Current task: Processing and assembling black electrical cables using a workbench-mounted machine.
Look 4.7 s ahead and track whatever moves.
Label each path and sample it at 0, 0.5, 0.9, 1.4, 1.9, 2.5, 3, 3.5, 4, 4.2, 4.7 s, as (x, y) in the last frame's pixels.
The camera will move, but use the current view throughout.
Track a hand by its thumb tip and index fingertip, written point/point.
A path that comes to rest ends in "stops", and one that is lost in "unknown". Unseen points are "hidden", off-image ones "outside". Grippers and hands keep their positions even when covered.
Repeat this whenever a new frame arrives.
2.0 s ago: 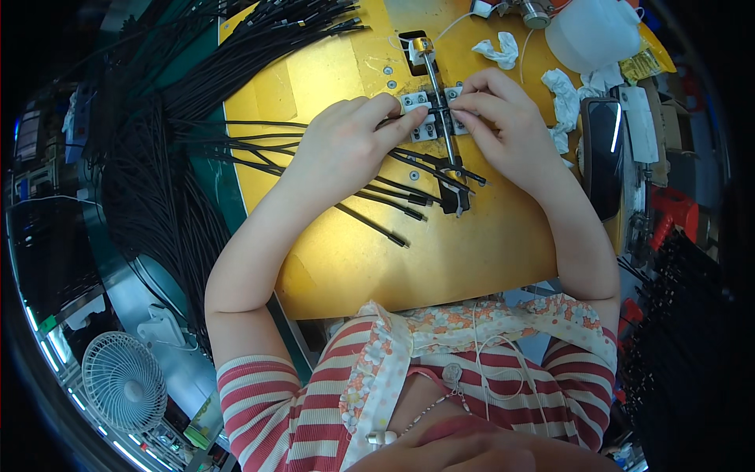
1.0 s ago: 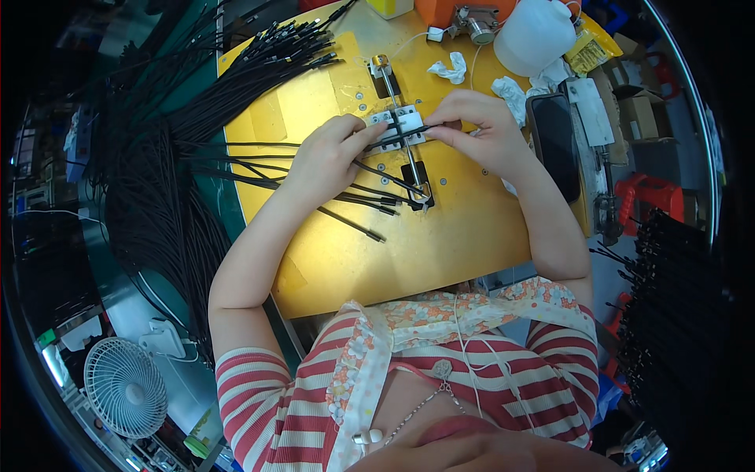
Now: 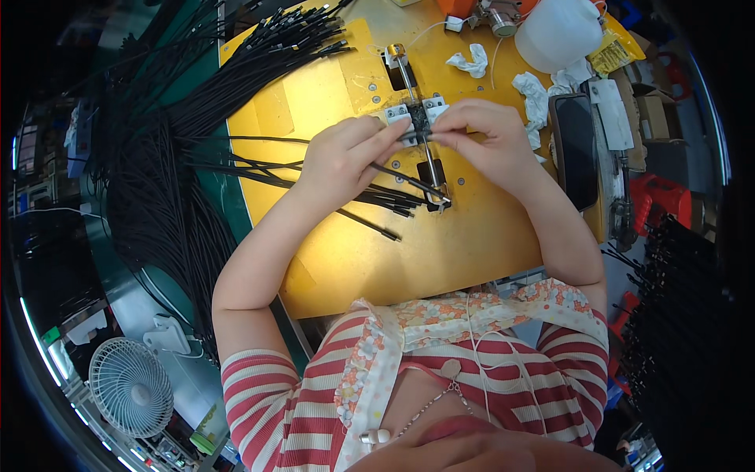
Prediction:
bunch of black cables: (380, 165) (383, 157) (383, 158) (384, 153) (396, 139) (367, 191) (364, 192) (344, 197) (342, 247) stops
bunch of black cables: hidden hidden hidden hidden hidden hidden hidden hidden (259, 69) (254, 77) (256, 113)
left hand: (391, 151)/(406, 135) (375, 145)/(401, 125) (370, 151)/(401, 124) (370, 152)/(398, 124) (394, 151)/(397, 134) (375, 145)/(402, 123) (380, 142)/(401, 122) (368, 141)/(375, 120) (276, 111)/(273, 97) (250, 94)/(246, 75) (265, 87)/(263, 70)
right hand: (439, 138)/(438, 132) (434, 127)/(432, 118) (449, 191)/(448, 181) (444, 146)/(435, 136) (434, 140)/(433, 132) (435, 123)/(435, 118) (441, 131)/(435, 120) (445, 131)/(435, 118) (448, 130)/(440, 117) stops

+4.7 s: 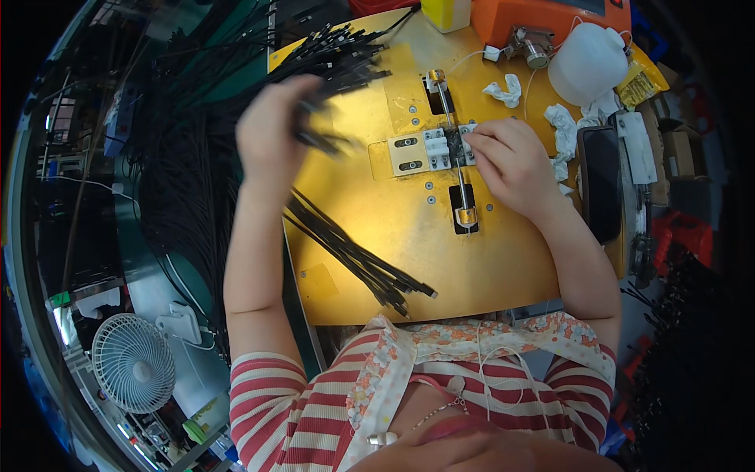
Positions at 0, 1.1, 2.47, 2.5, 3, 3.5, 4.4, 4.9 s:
bunch of black cables: (301, 120) (400, 173) (373, 163) (364, 157) (362, 159) (364, 159) (331, 203) (401, 179)
left hand: (311, 98)/(311, 81) (405, 171)/(433, 148) (382, 163)/(412, 135) (378, 161)/(406, 129) (348, 169)/(378, 148) (356, 169)/(382, 150) (325, 202)/(367, 194) (399, 176)/(438, 148)
right hand: (479, 153)/(473, 140) (468, 150)/(467, 144) (498, 142)/(493, 134) (498, 141)/(493, 133) (465, 147)/(467, 143) (475, 155)/(468, 142) (478, 161)/(471, 146) (465, 173)/(464, 163)

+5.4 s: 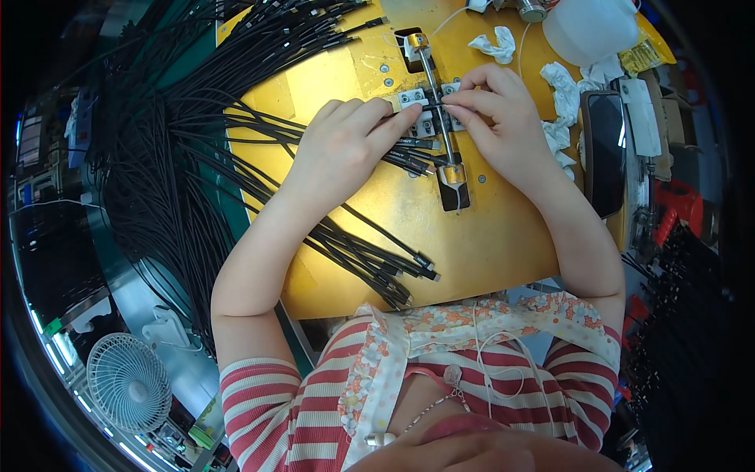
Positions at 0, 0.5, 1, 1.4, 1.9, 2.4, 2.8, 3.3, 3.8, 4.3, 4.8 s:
bunch of black cables: (383, 147) (383, 150) (381, 145) (378, 139) (384, 137) (385, 137) (383, 136) (359, 157) (383, 143) stops
left hand: (384, 137)/(415, 112) (372, 141)/(416, 111) (369, 141)/(410, 110) (369, 155)/(414, 111) (371, 140)/(417, 107) (376, 140)/(418, 107) (375, 141)/(417, 109) (373, 169)/(400, 141) (376, 134)/(420, 114) (377, 134)/(418, 114) (370, 138)/(411, 115)
right hand: (454, 110)/(454, 104) (441, 152)/(439, 142) (463, 130)/(460, 122) (455, 120)/(454, 112) (457, 110)/(459, 102) (468, 118)/(466, 113) (469, 121)/(467, 112) (459, 139)/(456, 132) (459, 112)/(456, 104) (459, 117)/(460, 111) (464, 129)/(463, 122)

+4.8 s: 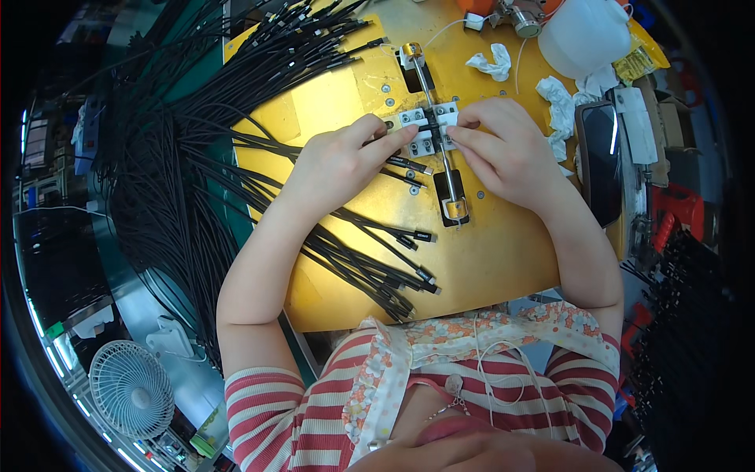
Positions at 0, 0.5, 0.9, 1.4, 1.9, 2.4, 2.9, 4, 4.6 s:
bunch of black cables: (386, 159) (370, 164) (398, 158) (398, 156) (388, 144) (373, 140) (370, 141) (392, 161) (393, 134)
left hand: (372, 156)/(411, 133) (365, 176)/(394, 148) (399, 169)/(415, 139) (402, 162)/(410, 142) (384, 151)/(421, 130) (353, 116)/(342, 74) (376, 150)/(371, 140) (392, 177)/(394, 149) (392, 155)/(416, 130)
right hand: (462, 146)/(461, 139) (462, 157)/(459, 147) (451, 158)/(449, 150) (447, 159)/(442, 149) (460, 129)/(454, 118) (461, 138)/(460, 130) (464, 143)/(457, 130) (456, 156)/(453, 143) (459, 130)/(457, 124)

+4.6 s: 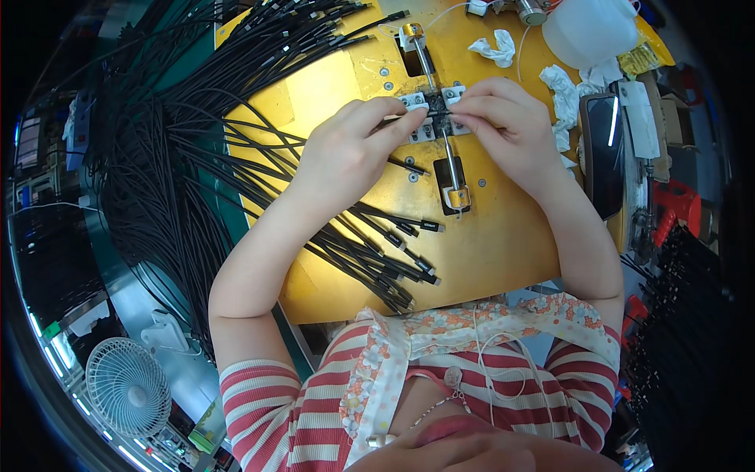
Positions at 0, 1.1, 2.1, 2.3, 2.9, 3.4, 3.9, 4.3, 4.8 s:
bunch of black cables: (392, 119) (383, 120) (358, 240) stops
bunch of black cables: hidden (285, 64) (277, 94) (279, 98) (400, 166) (397, 148) (396, 150) (397, 152) (390, 152)
left hand: (390, 141)/(416, 115) (381, 138)/(405, 115) (268, 107)/(262, 92) (273, 101)/(262, 90) (383, 155)/(411, 129) (372, 143)/(417, 116) (376, 143)/(416, 117) (382, 145)/(415, 117) (362, 156)/(407, 120)
right hand: (460, 116)/(458, 110) (460, 124)/(456, 115) (466, 118)/(465, 110) (466, 118)/(466, 110) (454, 162)/(452, 147) (457, 114)/(453, 108) (461, 125)/(454, 116) (458, 143)/(455, 132) (457, 131)/(456, 122)

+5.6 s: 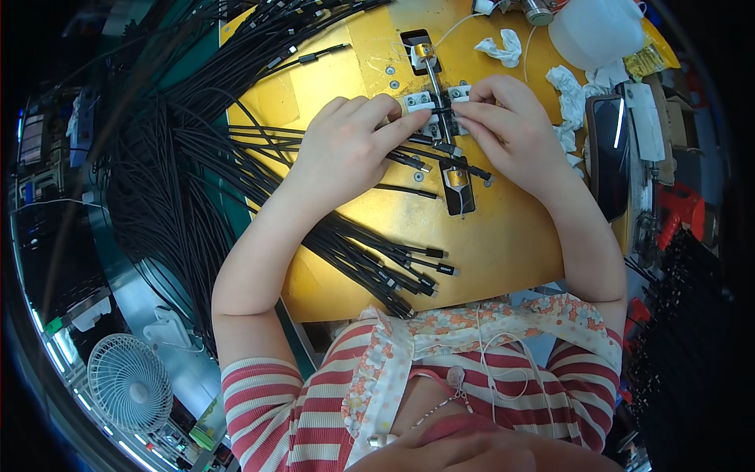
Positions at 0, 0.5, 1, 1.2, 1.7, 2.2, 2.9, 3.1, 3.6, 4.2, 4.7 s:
bunch of black cables: (399, 147) (399, 155) (397, 165) (396, 163) (393, 144) (398, 147) (384, 153) (391, 152) (395, 136) (389, 133) (388, 133)
left hand: (374, 148)/(424, 118) (389, 150)/(424, 119) (387, 169)/(412, 143) (395, 158)/(419, 132) (372, 143)/(415, 115) (369, 148)/(414, 115) (383, 158)/(404, 131) (411, 160)/(412, 141) (391, 139)/(429, 113) (378, 136)/(416, 111) (384, 140)/(412, 109)
right hand: (466, 122)/(464, 111) (470, 145)/(465, 134) (462, 153)/(461, 142) (458, 146)/(455, 135) (456, 111)/(455, 107) (465, 158)/(467, 153) (467, 146)/(461, 130) (463, 150)/(459, 143) (464, 124)/(461, 114) (455, 115)/(455, 108) (461, 127)/(460, 119)

